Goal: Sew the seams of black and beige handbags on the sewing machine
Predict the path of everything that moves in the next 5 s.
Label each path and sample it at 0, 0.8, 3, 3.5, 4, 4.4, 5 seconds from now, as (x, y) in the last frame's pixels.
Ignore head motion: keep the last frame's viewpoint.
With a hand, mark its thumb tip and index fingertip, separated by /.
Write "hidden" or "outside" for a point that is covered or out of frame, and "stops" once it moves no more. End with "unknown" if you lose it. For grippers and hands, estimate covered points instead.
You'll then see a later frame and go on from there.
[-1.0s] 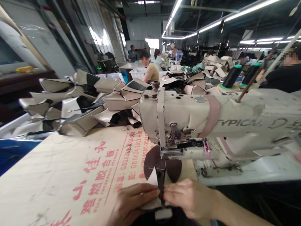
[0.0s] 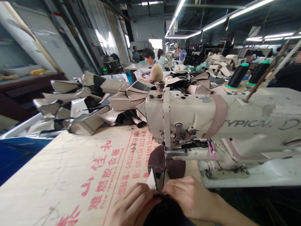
black and beige handbag: (164, 209) (158, 225) (145, 179) (124, 188) (123, 189) (126, 181) (124, 185)
left hand: (155, 200)/(156, 202) (163, 180)/(156, 191) unknown
right hand: (173, 197)/(163, 196) (169, 190)/(164, 188) (164, 155)/(161, 162) (164, 158)/(160, 162) unknown

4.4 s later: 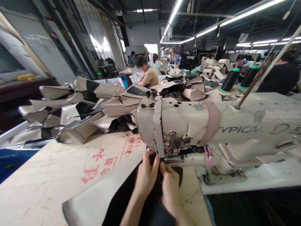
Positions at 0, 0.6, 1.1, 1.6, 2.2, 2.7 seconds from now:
left hand: (158, 157)/(155, 155) (159, 156)/(156, 155) (158, 155)/(155, 154) (159, 155)/(156, 153) (158, 153)/(156, 152) (156, 150)/(155, 148)
right hand: (161, 162)/(156, 163) (162, 162)/(158, 165) (206, 169)/(203, 165) (256, 179)/(261, 167) (266, 172)/(269, 159) (261, 171)/(265, 158)

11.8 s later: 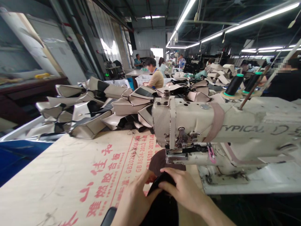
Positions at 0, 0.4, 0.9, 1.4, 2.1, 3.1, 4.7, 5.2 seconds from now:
black and beige handbag with gold buckle: (158, 206) (161, 208) (164, 215) (163, 215) (158, 213) outside (140, 170) (140, 165)
left hand: (158, 189)/(155, 183) (162, 181)/(156, 193) (148, 210)/(169, 192) (163, 204)/(176, 206) (172, 178)/(159, 187) (160, 192)/(169, 189) unknown
right hand: (160, 187)/(159, 171) (163, 190)/(163, 192) (169, 205)/(168, 200) (172, 214)/(167, 200) (173, 194)/(178, 199) (174, 190)/(171, 188) (169, 159)/(163, 165) (169, 157)/(162, 163)

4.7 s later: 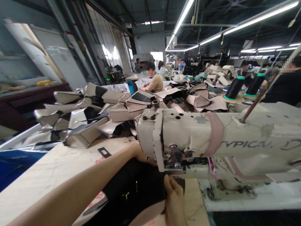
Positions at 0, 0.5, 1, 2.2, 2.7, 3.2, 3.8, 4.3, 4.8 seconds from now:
black and beige handbag with gold buckle: (132, 191) (132, 185) (114, 173) (120, 166) (118, 167) (118, 166) (119, 164) (119, 166) (118, 167)
right hand: (165, 177)/(159, 182) (165, 174)/(158, 179) (165, 175)/(159, 178) (162, 175)/(158, 174) (163, 174)/(159, 173) (163, 173)/(160, 177) (204, 179)/(201, 179) (271, 202)/(272, 185) (164, 181)/(166, 182)

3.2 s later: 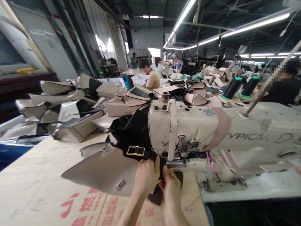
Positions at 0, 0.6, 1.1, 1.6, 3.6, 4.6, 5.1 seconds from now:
black and beige handbag with gold buckle: (119, 158) (119, 157) (118, 159) (119, 159) (126, 146) (122, 151) (118, 150)
left hand: (156, 160)/(156, 167) (155, 159)/(155, 167) (156, 160)/(156, 167) (157, 162)/(157, 166) (156, 157)/(159, 158) (155, 158)/(155, 163) (149, 167)/(151, 161)
right hand: (164, 166)/(161, 170) (204, 170)/(201, 170) (261, 190)/(262, 175) (166, 172)/(167, 174) (219, 171)/(217, 169) unknown

